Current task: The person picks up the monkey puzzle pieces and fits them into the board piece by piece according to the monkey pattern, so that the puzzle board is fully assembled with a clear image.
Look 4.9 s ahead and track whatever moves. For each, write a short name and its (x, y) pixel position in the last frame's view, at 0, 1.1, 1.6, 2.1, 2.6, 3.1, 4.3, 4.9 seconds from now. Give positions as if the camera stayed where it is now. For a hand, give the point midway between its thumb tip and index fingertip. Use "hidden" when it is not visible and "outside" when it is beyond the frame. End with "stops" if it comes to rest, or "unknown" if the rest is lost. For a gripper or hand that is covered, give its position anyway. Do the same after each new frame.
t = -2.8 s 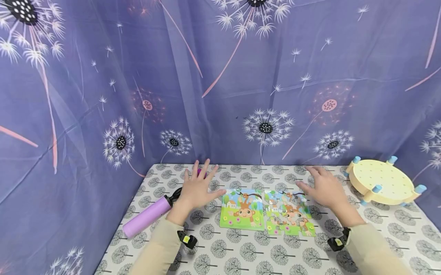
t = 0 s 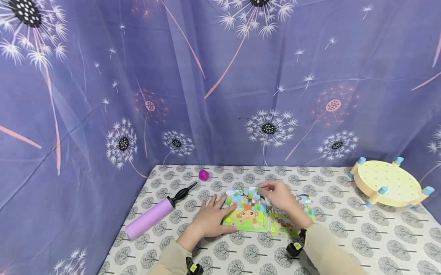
puzzle corner piece with sky and leaves: (254, 194) (233, 196) stops
puzzle edge piece with branch and monkey tail: (290, 198) (290, 198) (290, 198) (290, 198) (287, 197) (288, 197) (284, 196) (262, 194)
right hand: (260, 189) (240, 192) (257, 187) (285, 189) (291, 198) (292, 198) (294, 195) (267, 193)

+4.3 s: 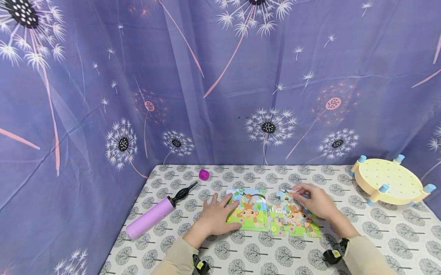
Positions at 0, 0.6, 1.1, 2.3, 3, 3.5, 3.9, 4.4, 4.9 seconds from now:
puzzle edge piece with branch and monkey tail: (285, 195) (262, 194) (247, 196) stops
puzzle corner piece with curved branch: (304, 198) (304, 198) (304, 198) hidden (305, 197) (305, 197) (305, 195) (303, 194) (284, 193)
right hand: (295, 194) (268, 192) (254, 194) (284, 188) (306, 197) (307, 198) (310, 196) (310, 191) (290, 189)

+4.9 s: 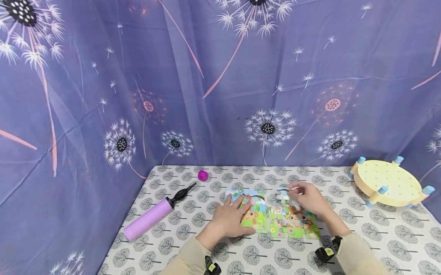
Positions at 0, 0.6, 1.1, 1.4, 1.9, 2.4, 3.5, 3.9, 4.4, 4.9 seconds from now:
puzzle corner piece with curved branch: (283, 194) (259, 198) stops
puzzle edge piece with little white house: (276, 212) (276, 212) (276, 212) (276, 212) (276, 212) (277, 213) (277, 213) (277, 212) (277, 213) (260, 205)
right hand: (290, 190) (266, 195) (262, 197) (263, 196) (277, 203) (279, 214) (280, 214) (281, 212) (285, 214) (268, 204)

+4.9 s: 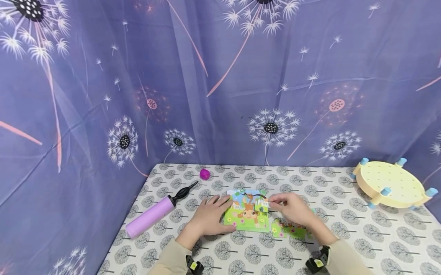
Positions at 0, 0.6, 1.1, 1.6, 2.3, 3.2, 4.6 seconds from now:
puzzle edge piece with little white house: (263, 205) (239, 207) stops
puzzle centre piece with monkey head: hidden (293, 212) (293, 212) (293, 212) (292, 212) (292, 211) (257, 205)
right hand: (270, 204) (246, 206) (244, 206) (263, 200) (295, 210) (296, 216) (264, 203)

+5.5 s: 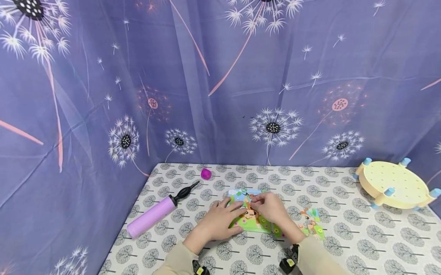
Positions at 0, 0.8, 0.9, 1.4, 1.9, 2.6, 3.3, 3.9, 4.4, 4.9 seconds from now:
puzzle edge piece with monkey ear and bush: (311, 214) (311, 214) (311, 214) (311, 214) (311, 214) (311, 213) (294, 207) (264, 207) stops
right hand: (253, 205) (279, 200) (287, 199) (315, 210) (317, 216) (319, 215) (300, 205) (270, 206) stops

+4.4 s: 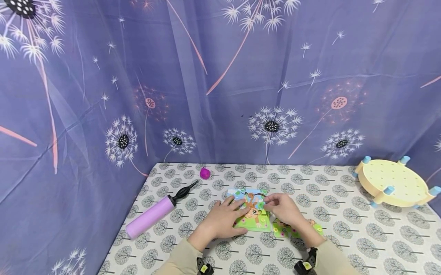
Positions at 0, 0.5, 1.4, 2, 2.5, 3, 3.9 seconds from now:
puzzle corner piece with grass and flowers: (280, 230) (280, 230) (282, 229) (281, 229) (281, 229) (273, 222) (235, 219)
right hand: (265, 206) (267, 205) (281, 230) (282, 231) (280, 229) (278, 218) (241, 214)

